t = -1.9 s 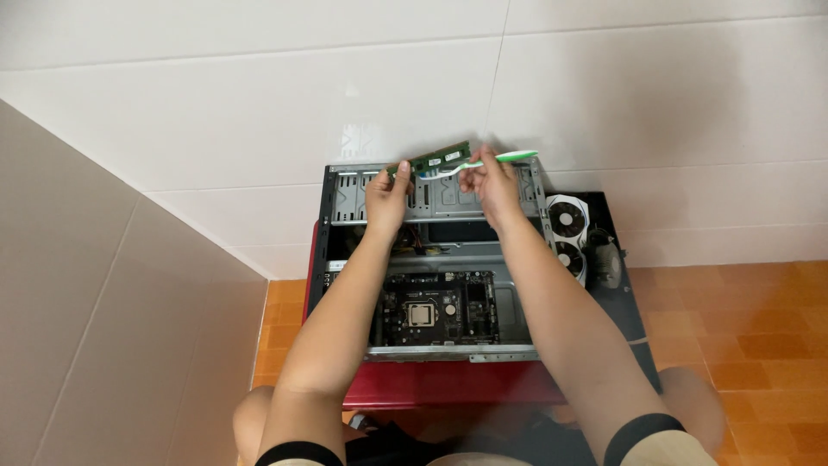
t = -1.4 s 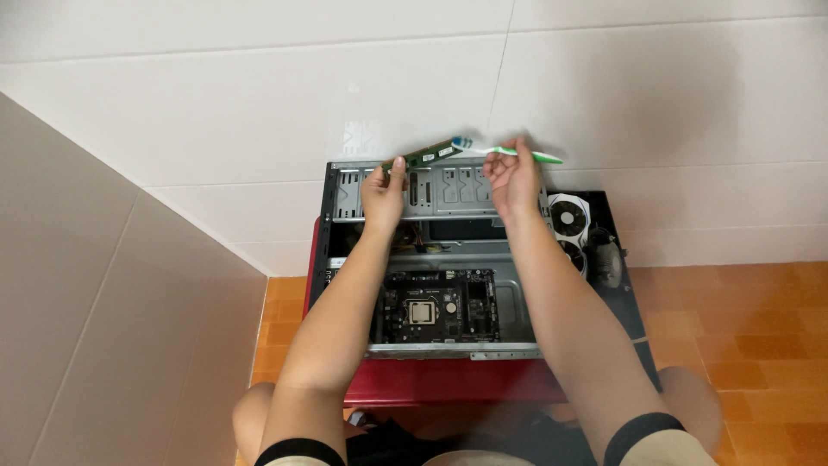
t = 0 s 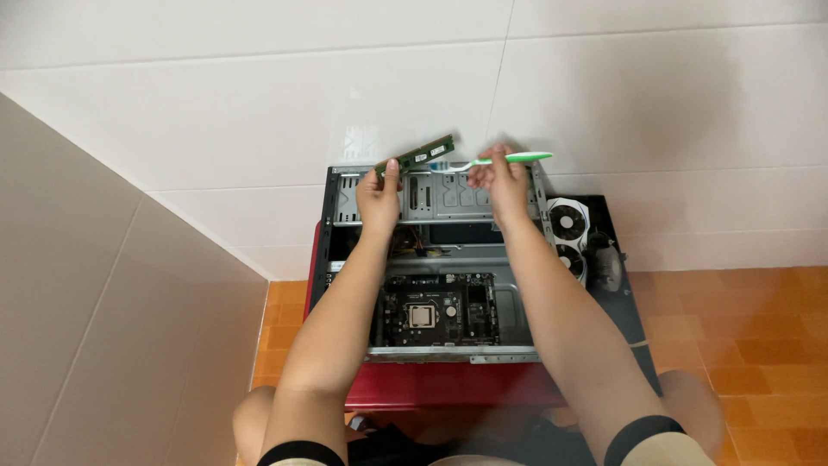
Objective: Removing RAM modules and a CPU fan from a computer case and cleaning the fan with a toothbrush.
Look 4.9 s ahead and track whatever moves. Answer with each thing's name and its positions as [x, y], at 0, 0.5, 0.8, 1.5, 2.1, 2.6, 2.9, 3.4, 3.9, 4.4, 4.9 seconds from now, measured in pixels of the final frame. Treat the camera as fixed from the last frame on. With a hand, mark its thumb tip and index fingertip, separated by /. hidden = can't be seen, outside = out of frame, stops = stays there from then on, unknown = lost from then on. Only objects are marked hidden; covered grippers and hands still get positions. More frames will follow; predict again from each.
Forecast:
green and white toothbrush: [492, 160] [476, 167] [503, 158] [479, 163] [490, 158] [481, 163] [497, 154] [503, 149] [484, 160] [504, 152] [513, 147]
left hand: [393, 161]/[402, 172] [403, 163]/[407, 156] [403, 162]/[408, 154] [403, 163]/[405, 153] [404, 162]/[407, 151] [404, 163]/[407, 154] [400, 162]/[404, 152] [400, 161]/[402, 152] [395, 162]/[400, 156] [391, 156]/[396, 156] [389, 160]/[400, 170]
right hand: [500, 144]/[484, 155] [473, 152]/[461, 160] [510, 144]/[492, 151] [483, 148]/[466, 156] [500, 145]/[481, 153] [488, 147]/[473, 159] [506, 142]/[487, 150] [515, 138]/[496, 145] [480, 147]/[468, 155] [510, 140]/[496, 144] [514, 136]/[512, 141]

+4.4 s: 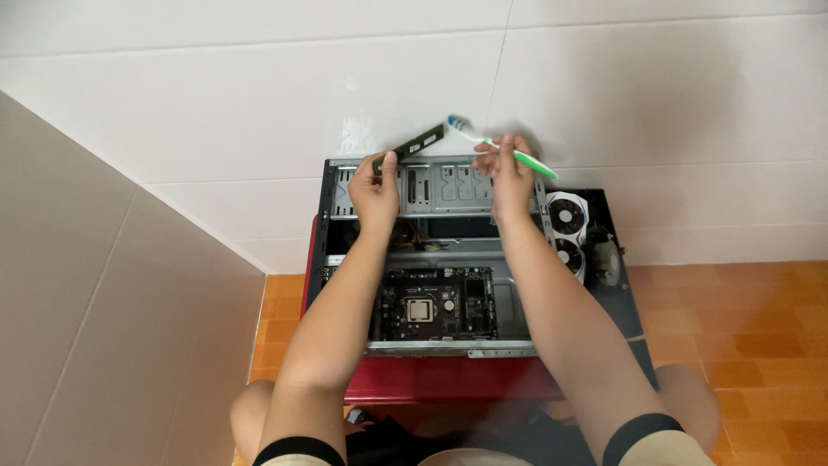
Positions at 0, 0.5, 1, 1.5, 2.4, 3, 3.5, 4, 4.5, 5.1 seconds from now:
green RAM module: [409, 148] [413, 158] [410, 160] [413, 165] [416, 168] [406, 161] [405, 159] [409, 162] [420, 170] [408, 190]
left hand: [390, 153]/[396, 152] [388, 157]/[400, 167] [386, 159]/[397, 170] [389, 160]/[402, 173] [393, 162]/[404, 174] [378, 157]/[392, 167] [376, 155]/[391, 166] [382, 158]/[395, 168] [398, 161]/[403, 181] [395, 157]/[409, 172]
right hand: [511, 136]/[497, 141] [515, 132]/[513, 138] [525, 130]/[520, 139] [502, 137]/[499, 144] [490, 140]/[489, 146] [513, 132]/[514, 138] [526, 132]/[521, 139] [505, 132]/[498, 142] [521, 131]/[512, 145] [490, 147]/[488, 145]

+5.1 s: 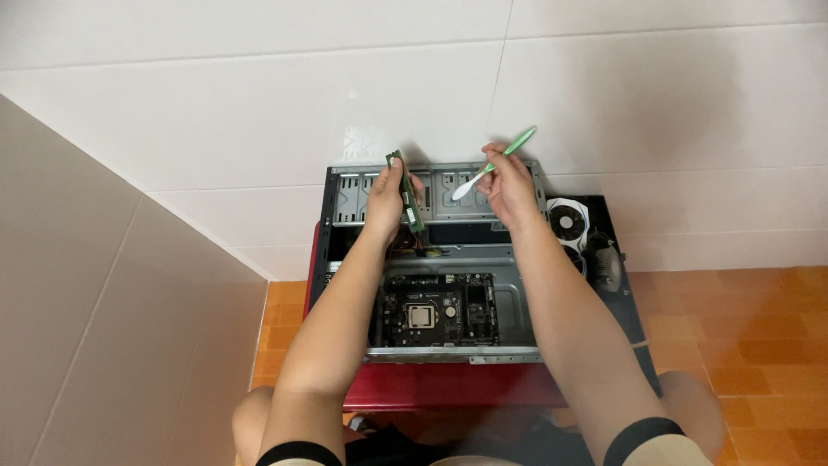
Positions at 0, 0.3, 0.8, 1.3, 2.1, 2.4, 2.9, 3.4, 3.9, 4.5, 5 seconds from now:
green RAM module: [408, 193] [409, 192] [418, 186] [423, 189] [420, 190] [422, 190] [421, 191] [419, 195] [413, 236] [429, 281] [419, 299]
green and white toothbrush: [494, 163] [496, 162] [464, 180] [483, 158] [473, 166] [459, 185] [479, 161] [503, 159] [454, 236] [453, 250] [445, 267]
left hand: [394, 160]/[409, 175] [397, 166]/[409, 173] [414, 166]/[421, 163] [414, 169]/[425, 167] [414, 170]/[422, 165] [416, 172]/[425, 167] [416, 172]/[425, 169] [415, 168]/[428, 173] [432, 242]/[432, 243] [398, 287]/[397, 272] [398, 265]/[396, 256]
right hand: [489, 150]/[487, 148] [488, 151]/[485, 144] [460, 169]/[459, 177] [485, 146]/[480, 153] [473, 155]/[468, 162] [452, 178]/[454, 186] [476, 153]/[472, 159] [500, 144]/[492, 166] [441, 240]/[448, 256] [459, 290]/[470, 268] [448, 309]/[462, 281]

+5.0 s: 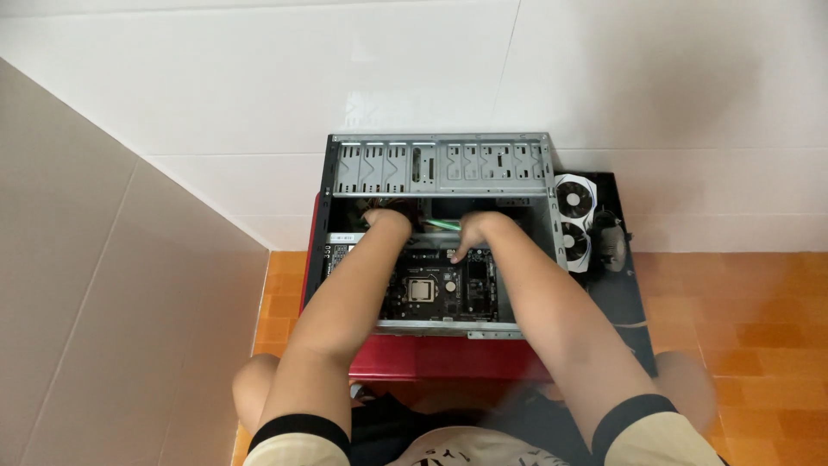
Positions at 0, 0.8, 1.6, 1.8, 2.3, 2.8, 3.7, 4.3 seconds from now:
green RAM module: [424, 260] [425, 244] [424, 246] [424, 249] [425, 250] [422, 227] [423, 249] [425, 248]
green and white toothbrush: [452, 228] [449, 215] [451, 216] [451, 217] [452, 218] [460, 203] stops
left hand: [405, 225]/[402, 215] [394, 218]/[392, 206] [389, 216]/[388, 206] [392, 216]/[390, 206] [392, 218]/[390, 208] [410, 228]/[402, 219] [426, 253]/[424, 247] [428, 253]/[431, 244]
right hand: [453, 270]/[467, 243] [452, 260]/[467, 232] [454, 262]/[470, 234] [456, 263]/[469, 233] [459, 260]/[470, 241] [460, 229]/[477, 221] [457, 232]/[479, 231] [462, 229]/[480, 229]

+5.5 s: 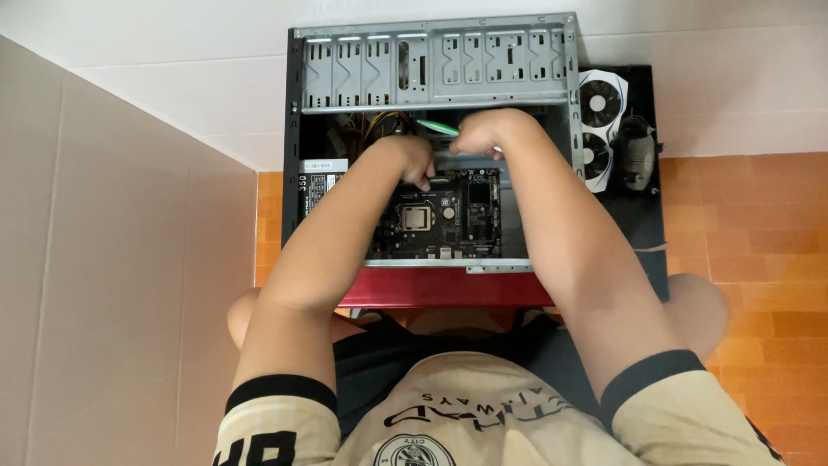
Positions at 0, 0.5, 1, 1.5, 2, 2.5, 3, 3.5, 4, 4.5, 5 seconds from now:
green and white toothbrush: [454, 132] [452, 134] [452, 134] [451, 134] [451, 135] [451, 134] [449, 146] [459, 164] [445, 155] stops
left hand: [424, 190]/[427, 180] [424, 192]/[426, 181] [424, 190]/[427, 181] [424, 193]/[426, 180] [422, 193]/[426, 180] [422, 194]/[427, 177] [426, 190]/[426, 178] [427, 195]/[424, 181] [399, 201]/[395, 169] [390, 187]/[383, 158] [323, 202]/[317, 179]
right hand: [456, 155]/[479, 157] [455, 156]/[478, 157] [453, 157]/[478, 158] [452, 155]/[478, 157] [452, 156]/[477, 159] [451, 154]/[469, 153] [443, 162]/[464, 159] [434, 172]/[449, 169] [432, 169]/[449, 162] [439, 185]/[449, 157] [442, 182]/[451, 160]

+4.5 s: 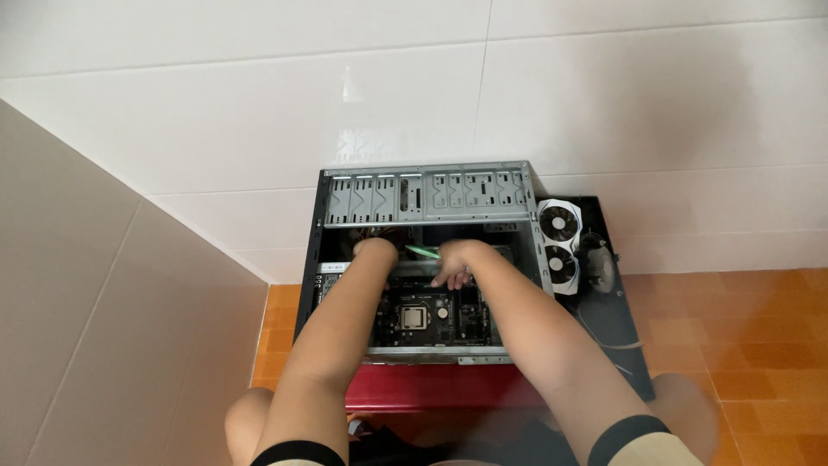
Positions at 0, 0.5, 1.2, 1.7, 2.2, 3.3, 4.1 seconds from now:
green and white toothbrush: [437, 256] [438, 257] [438, 254] [502, 208] [640, 256] [692, 252] [512, 199]
black CPU cooler fan with blue label: [599, 267] [599, 267] [599, 267] [608, 263] [616, 260] [653, 245] [488, 221]
left hand: [393, 285]/[388, 262] [333, 298]/[329, 279] [377, 264]/[368, 254] [394, 269]/[381, 248] [434, 260]/[412, 256] [436, 258]/[419, 249] [431, 204]/[447, 178]
right hand: [436, 287]/[445, 264] [439, 285]/[447, 266] [443, 284]/[452, 270] [495, 225]/[502, 244] [612, 262]/[633, 273] [646, 240]/[674, 249] [509, 200]/[489, 204]

